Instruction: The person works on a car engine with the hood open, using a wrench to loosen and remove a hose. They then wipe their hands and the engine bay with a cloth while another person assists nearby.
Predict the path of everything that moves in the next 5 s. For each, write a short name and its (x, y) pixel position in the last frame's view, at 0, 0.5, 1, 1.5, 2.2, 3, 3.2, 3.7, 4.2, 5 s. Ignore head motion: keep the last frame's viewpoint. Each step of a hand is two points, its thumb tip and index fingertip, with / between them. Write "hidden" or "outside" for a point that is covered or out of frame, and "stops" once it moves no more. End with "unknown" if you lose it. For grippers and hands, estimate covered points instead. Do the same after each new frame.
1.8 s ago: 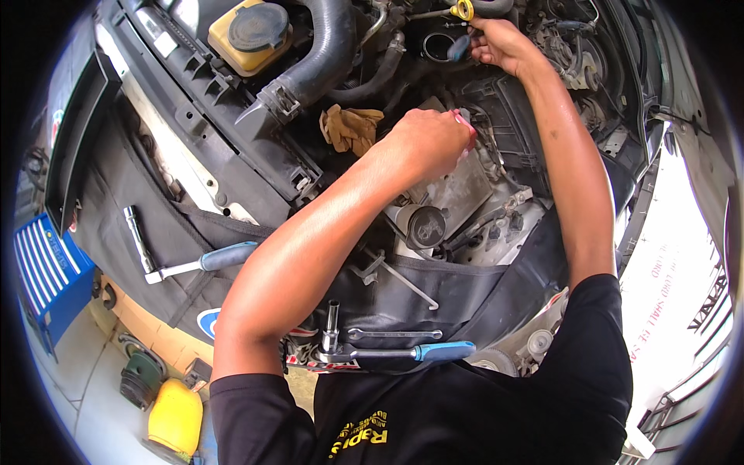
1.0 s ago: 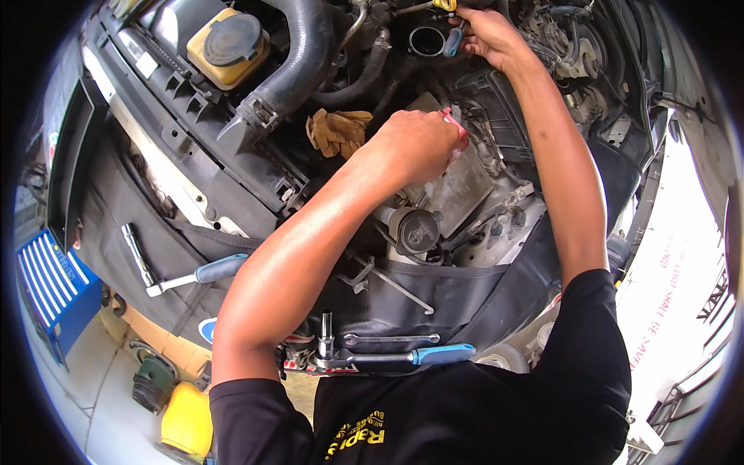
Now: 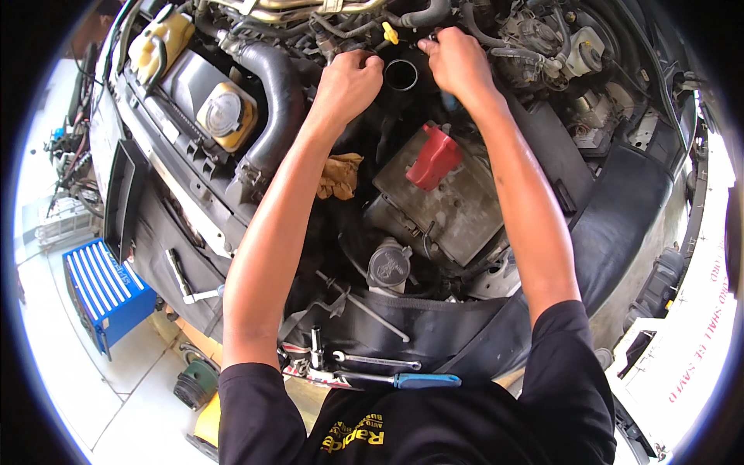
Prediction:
small blue-handled ratchet with extension: (446, 93) (444, 94) (442, 94) (439, 95) (419, 79) (397, 63) (403, 61) (385, 49) (413, 72) (408, 62)
left hand: (379, 58)/(372, 58) (386, 49)/(402, 48) (386, 42)/(397, 41) (389, 60)/(389, 62) (340, 158)/(350, 138) (331, 52)/(340, 41) (415, 93)/(389, 75) (378, 65)/(357, 52) (437, 90)/(396, 81) (404, 90)/(382, 82)
right hand: (423, 44)/(435, 46) (426, 48)/(442, 53) (432, 41)/(440, 48) (436, 42)/(446, 46) (423, 26)/(422, 39) (417, 27)/(425, 36) (416, 30)/(427, 39) (418, 27)/(427, 37) (415, 28)/(416, 40) (417, 23)/(409, 41)

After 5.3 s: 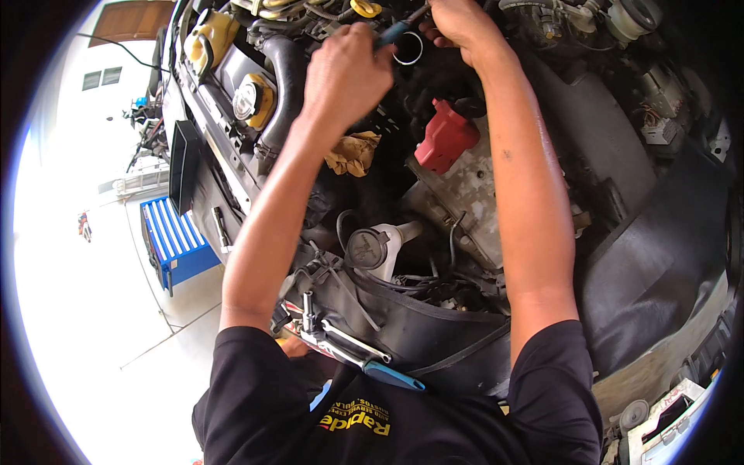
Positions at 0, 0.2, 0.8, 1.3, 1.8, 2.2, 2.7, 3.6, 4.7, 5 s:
small blue-handled ratchet with extension: (399, 29) (443, 38) (451, 37) (425, 46) (408, 29) (456, 37) (404, 23) (380, 41) (442, 41) (387, 36)
left hand: (392, 47)/(365, 41) (472, 77)/(443, 76) (475, 78)/(452, 74) (417, 83)/(402, 73) (395, 53)/(375, 51) (468, 77)/(452, 71) (390, 42)/(367, 46) (385, 52)/(369, 50) (447, 80)/(422, 77) (371, 61)/(352, 48)
right hand: outside/(435, 19) outside/(434, 21) outside/(441, 16) (423, 13)/(444, 22) (421, 2)/(431, 17) (440, 12)/(454, 8) (419, 2)/(450, 10) (388, 16)/(400, 23) (434, 2)/(439, 10) (420, 6)/(426, 18)

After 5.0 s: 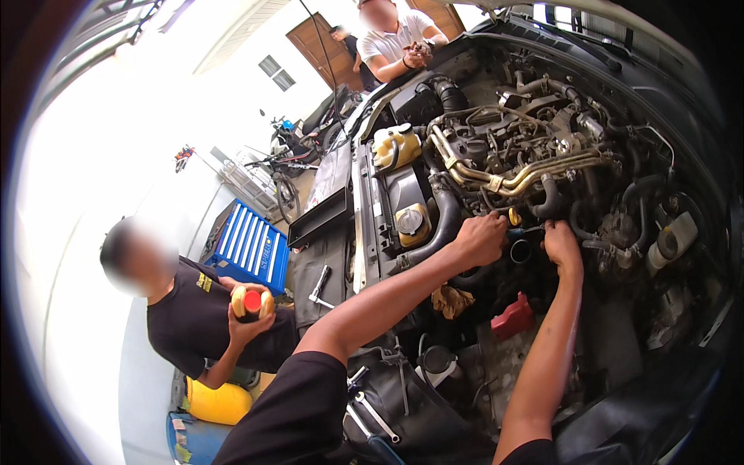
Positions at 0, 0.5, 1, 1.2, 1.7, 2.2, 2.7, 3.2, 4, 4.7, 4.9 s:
small blue-handled ratchet with extension: (520, 231) (536, 239) (556, 257) (528, 237) (550, 256) (535, 239) (528, 228) (552, 253) (517, 232) (512, 231) (538, 254)
left hand: (504, 245)/(497, 229) (523, 259)/(513, 245) (553, 281)/(546, 277) (512, 252)/(505, 239) (542, 283)/(541, 276) (514, 261)/(513, 250) (517, 243)/(504, 232) (552, 274)/(546, 270) (514, 250)/(503, 241) (511, 249)/(501, 238) (536, 273)/(526, 266)
right hand: (548, 218)/(547, 228) (560, 215)/(558, 223) (557, 213)/(558, 216) (555, 216)/(551, 226) (551, 216)/(550, 221) (558, 217)/(556, 223) (555, 215)/(554, 225) (552, 214)/(553, 217) (544, 218)/(545, 228) (540, 232)/(539, 231) (545, 228)/(543, 226)

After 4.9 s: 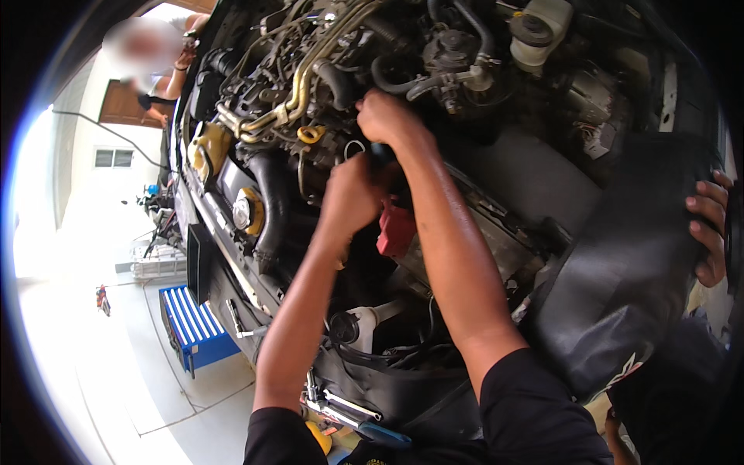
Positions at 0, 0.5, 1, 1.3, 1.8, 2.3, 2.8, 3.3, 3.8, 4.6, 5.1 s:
small blue-handled ratchet with extension: (377, 149) (338, 139) (335, 142) (379, 143) (386, 144) (391, 119) (427, 126) (413, 132) (398, 123) (437, 132) (439, 139)
left hand: (385, 169)/(373, 169) (339, 160)/(321, 160) (336, 162)/(323, 166) (398, 167)/(389, 165) (372, 207)/(372, 187) (244, 368)/(239, 356) (256, 360)/(251, 347) (261, 358)/(258, 346) (259, 347)/(254, 335) (260, 344)/(255, 333) (265, 349)/(263, 338)
right hand: (365, 118)/(365, 117) (361, 118)/(363, 117) (359, 115)/(364, 113) (358, 106)/(363, 108) (379, 118)/(384, 112) (386, 96)/(387, 101) (405, 99)/(413, 104) (391, 104)/(399, 108) (388, 100)/(397, 107) (397, 105)/(414, 102) (409, 105)/(428, 105)

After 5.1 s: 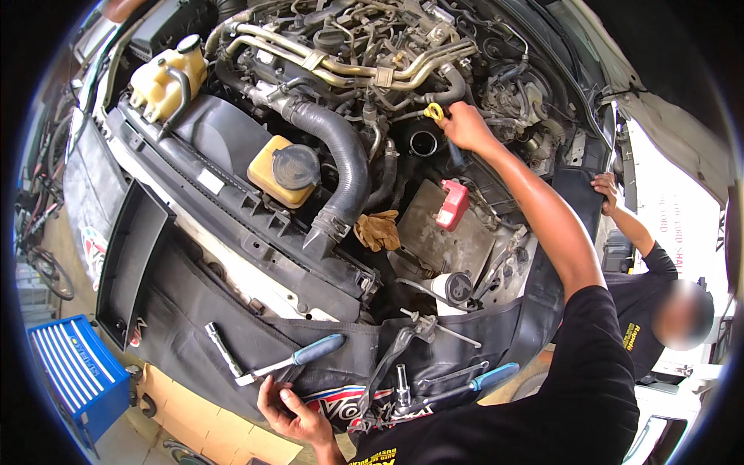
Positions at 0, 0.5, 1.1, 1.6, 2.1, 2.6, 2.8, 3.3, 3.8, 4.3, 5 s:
small blue-handled ratchet with extension: (453, 149) (442, 142) (444, 142) (449, 147) (448, 145) (448, 143) (447, 142) (442, 139) (441, 143) (451, 148) (478, 183)
left hand: (283, 392)/(268, 378) (280, 397)/(266, 385) (280, 401)/(268, 389) (283, 401)/(269, 391) (283, 399)/(268, 390) (284, 399)/(270, 392) (283, 398)/(269, 392) (281, 400)/(269, 394) (276, 408)/(264, 395) (276, 409)/(264, 397) (278, 401)/(265, 389)
right hand: (438, 119)/(449, 123) (433, 113)/(430, 117) (436, 111)/(434, 118) (438, 116)/(440, 121) (437, 119)/(440, 121) (442, 122)/(443, 119) (435, 110)/(435, 118) (434, 110)/(430, 118) (431, 110)/(431, 120) (435, 115)/(436, 115) (467, 167)/(467, 161)

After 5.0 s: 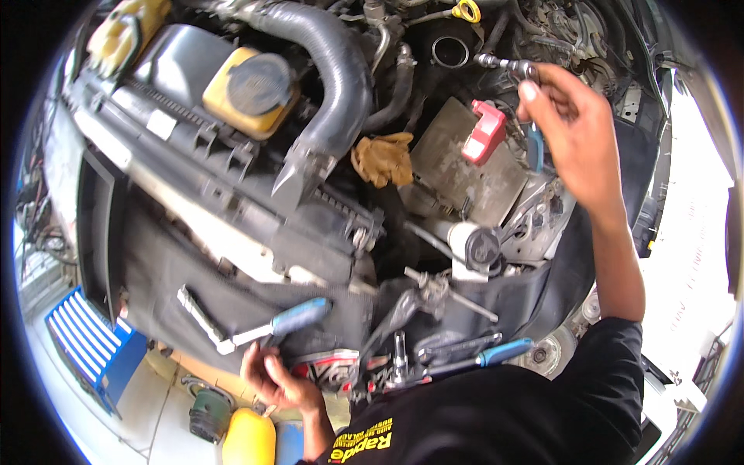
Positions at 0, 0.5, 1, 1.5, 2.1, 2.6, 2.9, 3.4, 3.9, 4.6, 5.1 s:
small blue-handled ratchet with extension: (531, 116) (272, 347) (293, 326) stops
large blue-handled ratchet with deep socket: (465, 364) (465, 364) (465, 364) (465, 364) (465, 364) (453, 337) (444, 335) (243, 222) (240, 227) (241, 200) (241, 200)
silver combination wrench: (459, 345) (459, 345) (459, 345) (459, 345) (459, 345) (451, 342) (437, 355) (227, 265) (284, 359) outside hidden
battery hold-down bracket with rods: (386, 327) (386, 327) (386, 327) (386, 327) (383, 322) (318, 461) outside (224, 461) outside (544, 456) outside
left hand: (265, 359)/(251, 346) (235, 350)/(225, 338) (240, 354)/(228, 337) (326, 380)/(319, 365) (356, 345)/(339, 323) (288, 462)/(270, 441) outside (241, 461)/(231, 452) outside/(223, 463) outside/(452, 461) outside
right hand: (520, 91)/(518, 84) (312, 377)/(280, 369) (482, 303)/(477, 274) (443, 366)/(454, 348) (465, 344)/(465, 335) (467, 342)/(462, 334) (456, 362)/(440, 351) (264, 291)/(256, 274) (243, 339)/(236, 296) (604, 420)/(603, 407) (577, 433)/(580, 414)

